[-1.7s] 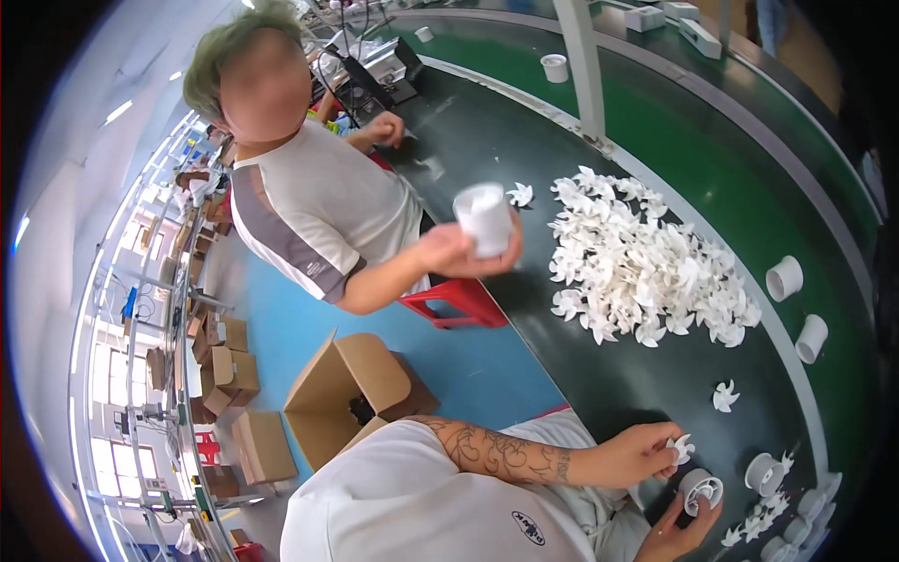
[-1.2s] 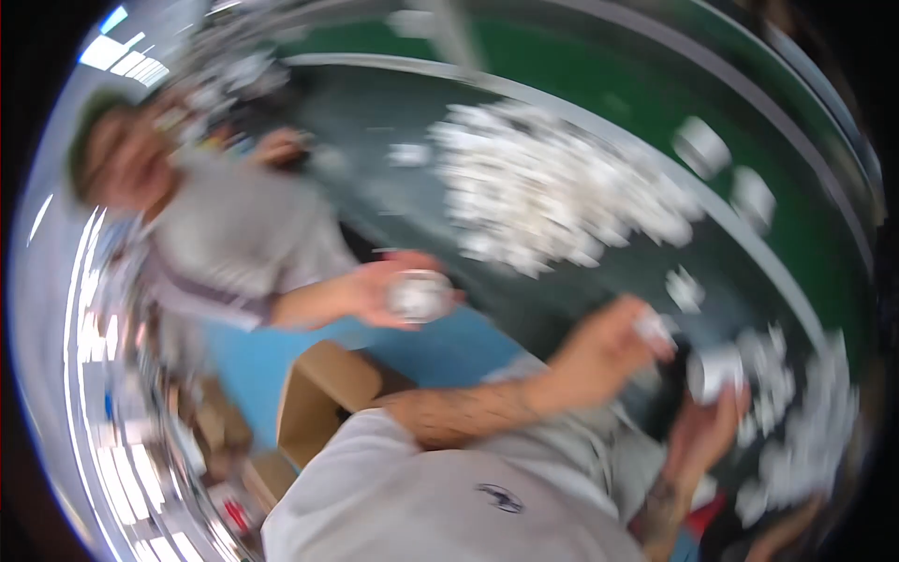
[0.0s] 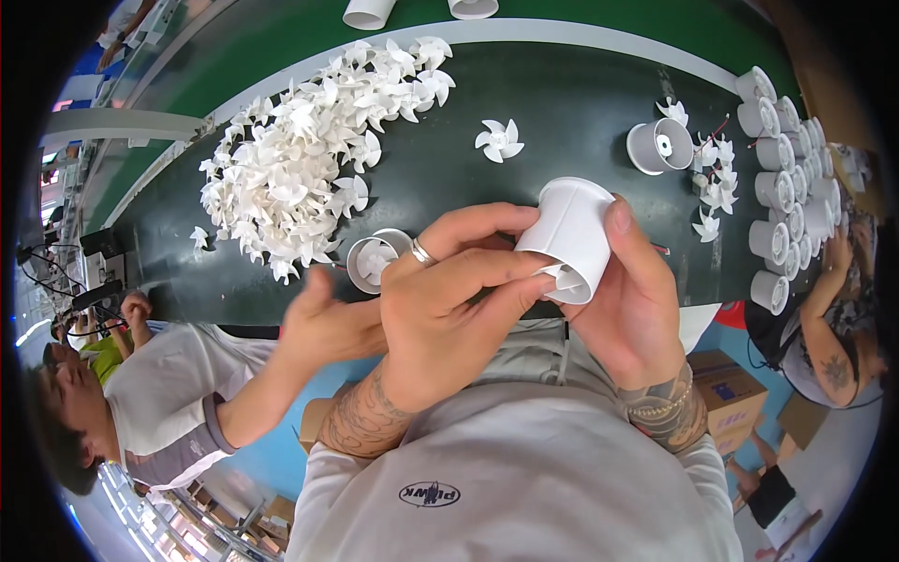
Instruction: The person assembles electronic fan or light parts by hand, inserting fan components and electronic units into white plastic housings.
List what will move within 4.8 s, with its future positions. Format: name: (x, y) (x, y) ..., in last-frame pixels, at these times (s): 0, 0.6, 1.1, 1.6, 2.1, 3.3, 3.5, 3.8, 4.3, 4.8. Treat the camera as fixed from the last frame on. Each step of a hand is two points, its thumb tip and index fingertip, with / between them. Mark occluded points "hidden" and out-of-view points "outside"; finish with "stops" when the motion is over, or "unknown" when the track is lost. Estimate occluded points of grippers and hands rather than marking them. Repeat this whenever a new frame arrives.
white cylindrical fan housing: (567, 239) (577, 257) (565, 241) (527, 237) hidden hidden (530, 235) (583, 231) (579, 234) (552, 235)
white plastic fan blade: (556, 275) (559, 295) (549, 266) hidden hidden hidden hidden (595, 230) hidden hidden
left hand: (540, 285)/(542, 261) (557, 294)/(526, 291) (558, 277)/(515, 242) (532, 276)/(517, 209) (541, 238)/(535, 189) (525, 235)/(536, 188) (523, 227)/(534, 198) (576, 254)/(568, 206) (585, 271)/(583, 225) (571, 256)/(579, 204)
right hand: (628, 200)/(560, 195) (640, 221)/(587, 218) (627, 194)/(560, 195) (579, 227)/(558, 237) (618, 239)/(597, 238) (595, 223)/(569, 213) (587, 261)/(569, 250) (622, 239)/(617, 217) (607, 263)/(605, 247) (586, 252)/(590, 246)

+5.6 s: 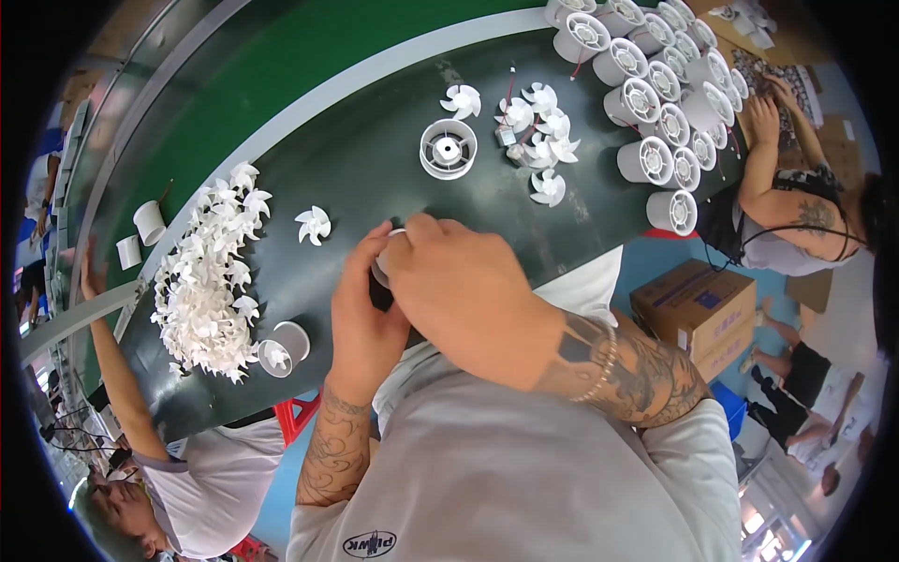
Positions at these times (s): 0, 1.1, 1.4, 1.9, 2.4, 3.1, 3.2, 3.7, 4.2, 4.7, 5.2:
white cylindrical fan housing: (389, 256) (427, 274) (498, 229) (493, 224) (479, 229) (471, 235) (467, 237) (467, 237) (458, 218) (383, 221) (379, 229)
white fan housing with blade: (282, 350) (282, 350) (282, 350) (298, 333) (259, 73) (246, 55) (264, 43) (253, 83) stops
white cylindrical fan housing: (448, 149) (448, 149) (448, 149) (448, 149) (448, 149) (448, 149) (448, 149) (448, 147) (607, 302) (622, 297) (569, 273)
left hand: (412, 282)/(389, 230) (439, 303)/(399, 266) (324, 368)/(288, 364) (326, 345)/(302, 347) (264, 76)/(246, 49) (271, 65)/(241, 35) (290, 58)/(262, 47) (327, 229)/(304, 197) (459, 250)/(457, 206) (388, 237)/(366, 207) (377, 244)/(352, 215)
right hand: (427, 285)/(420, 263) (435, 284)/(441, 262) (513, 254)/(499, 230) (536, 272)/(529, 249) (514, 252)/(509, 227) (505, 261)/(499, 239) (508, 266)/(495, 243) (463, 162)/(460, 111) (663, 289)/(608, 269) (629, 308)/(633, 273) (568, 271)/(576, 278)

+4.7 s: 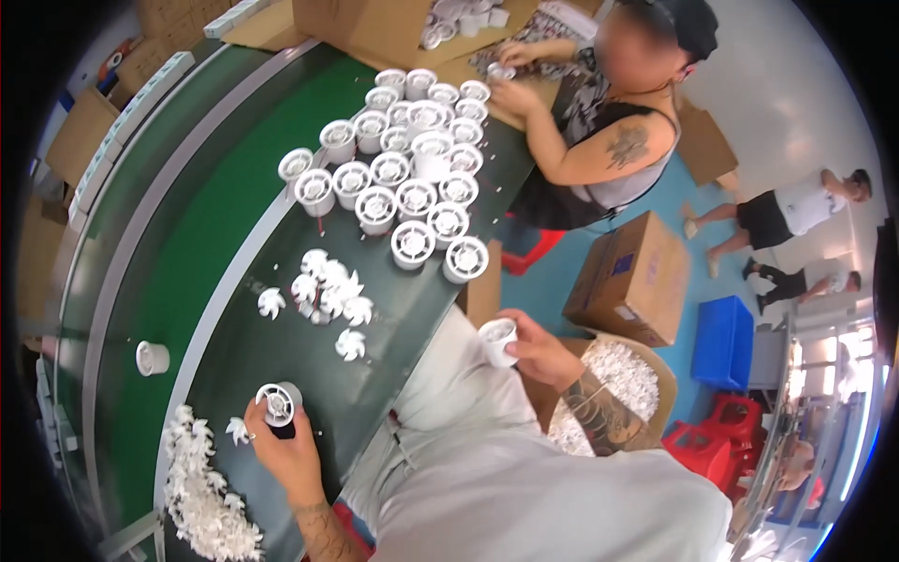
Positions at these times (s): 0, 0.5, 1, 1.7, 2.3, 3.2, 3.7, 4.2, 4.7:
white cylindrical fan housing: (278, 405) (279, 411) (313, 405) (310, 404) (281, 368) (251, 256) stops
white plastic fan blade: (351, 344) (351, 344) (351, 344) (351, 344) (323, 319) stops
white plastic fan blade: (239, 430) (239, 430) (239, 430) (239, 430) (239, 430) (239, 430) (243, 422) (259, 432) (265, 420)
white cylindrical fan housing: (465, 259) (465, 259) (465, 259) (465, 259) (465, 259) (460, 277) (403, 360) (380, 367) (379, 370)
left hand: (291, 412)/(265, 401) (288, 421)/(260, 410) (339, 418)/(299, 403) (342, 417)/(298, 401) (304, 371)/(266, 361) (261, 396)/(239, 383) (263, 432)/(238, 422) (271, 427)/(255, 412) (272, 422)/(269, 401)
right hand: (507, 347)/(496, 316) (477, 342)/(490, 342) (451, 349)/(449, 336) (511, 298)/(512, 291) (344, 340)/(320, 310) (450, 290)/(454, 264) (407, 375)/(393, 359) (397, 361)/(390, 322) (378, 371)/(370, 353)

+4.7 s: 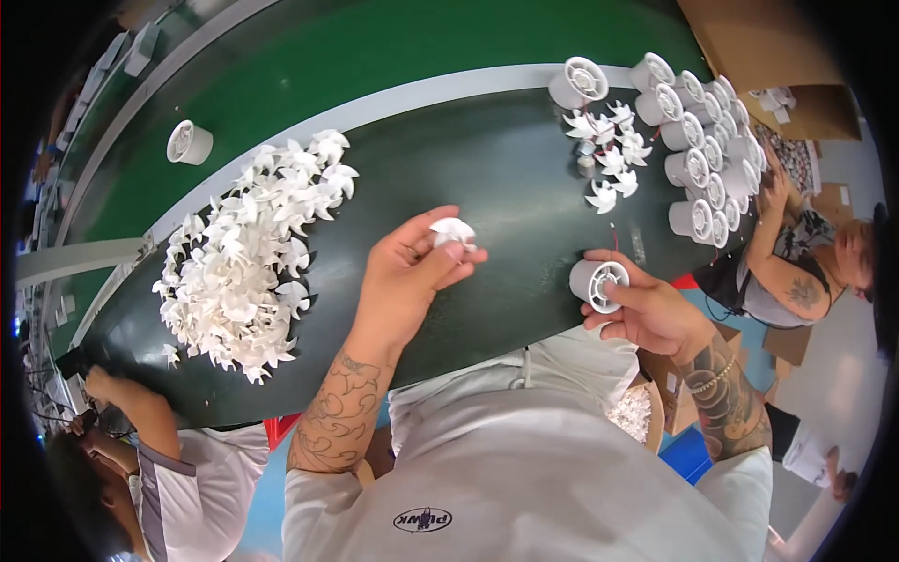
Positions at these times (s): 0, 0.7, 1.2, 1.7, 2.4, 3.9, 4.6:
white plastic fan blade: (452, 235) (462, 263) (545, 414) (492, 448) (600, 404) (576, 401) hidden
white cylindrical fan housing: (598, 284) (582, 313) (600, 369) (587, 435) (627, 395) (603, 402) (548, 328)
left hand: (454, 242)/(457, 216) (466, 266)/(472, 255) (540, 445)/(562, 405) (484, 449)/(498, 444) (581, 405)/(597, 390) (580, 424)/(559, 397) (534, 365)/(519, 294)
right hand: (605, 286)/(588, 259) (597, 336)/(569, 320) (605, 391)/(594, 363) (594, 447)/(563, 433) (630, 387)/(606, 365) (613, 395)/(582, 387) (559, 325)/(514, 296)

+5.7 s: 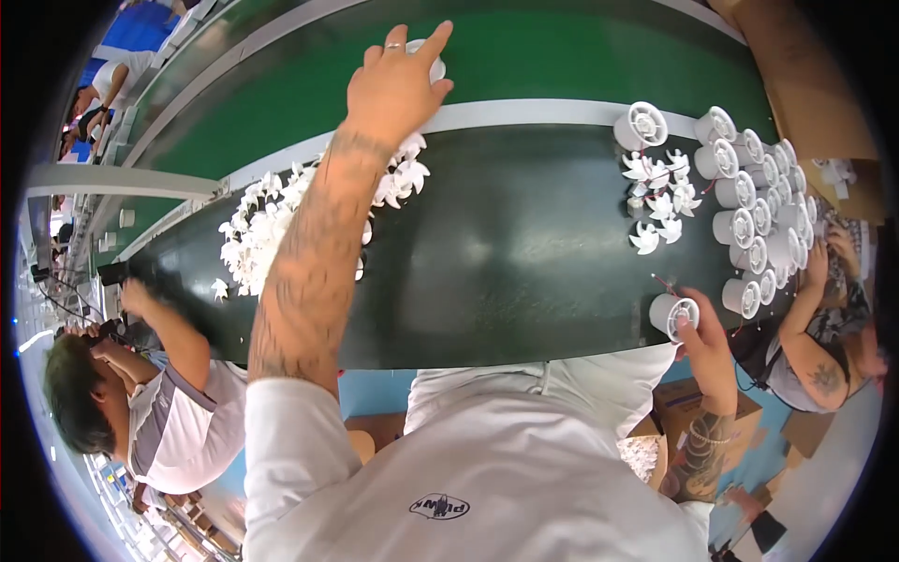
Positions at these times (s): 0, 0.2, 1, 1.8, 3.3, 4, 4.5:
white cylindrical fan housing: (426, 63) (444, 61) (280, 126) stops
white cylindrical fan housing: (673, 316) (666, 321) (663, 333) (650, 332) (607, 430) (602, 425) (599, 415)
white plastic fan blade: (410, 145) (410, 145) (413, 142) (436, 145) (584, 441) (580, 431) (579, 423)
left hand: (437, 84)/(440, 40) (445, 68)/(436, 36) (408, 133)/(406, 105) (422, 170)/(426, 146) (586, 428)/(564, 406) (574, 419)/(579, 388) (576, 420)/(579, 385)
right hand: (682, 319)/(684, 291) (672, 325)/(668, 296) (667, 330)/(658, 304) (652, 333)/(639, 308) (597, 411)/(574, 404) (589, 435)/(569, 421) (575, 432)/(563, 411)

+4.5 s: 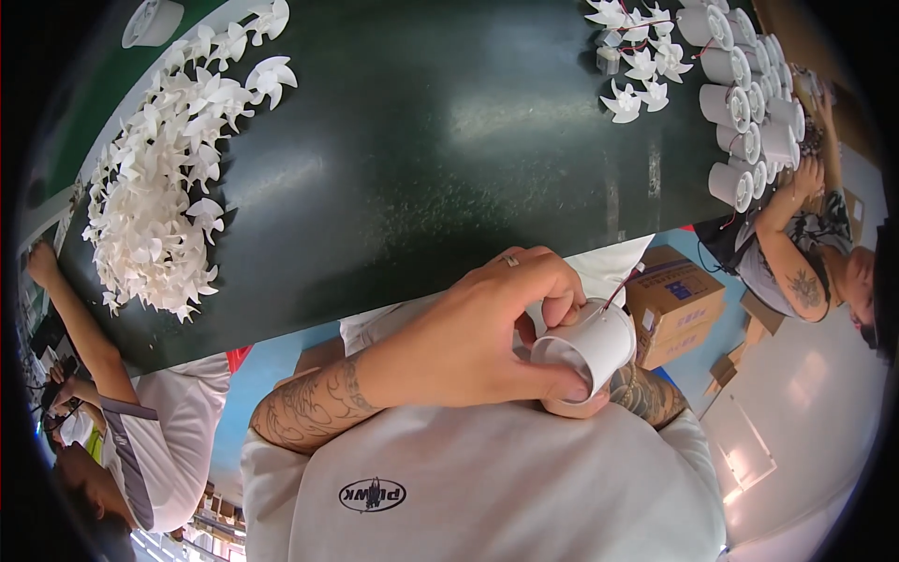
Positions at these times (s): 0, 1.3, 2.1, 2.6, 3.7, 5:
white cylindrical fan housing: (584, 353) (555, 201) hidden hidden hidden hidden
white cylindrical fan housing: (730, 187) (730, 187) (692, 198) (660, 193) (624, 327) (581, 324)
white plastic fan blade: (271, 80) (271, 80) (278, 79) (316, 76) (613, 352) (559, 345)
left hand: (559, 371)/(559, 325) (512, 235)/(536, 182) (279, 103)/(268, 56) (326, 96)/(316, 60) (588, 349)/(603, 333) (543, 337)/(531, 295)
right hand: (554, 375)/(535, 349) (609, 249)/(581, 205) (708, 195)/(691, 172) (668, 197)/(650, 167) (625, 298)/(587, 312) (598, 284)/(553, 317)

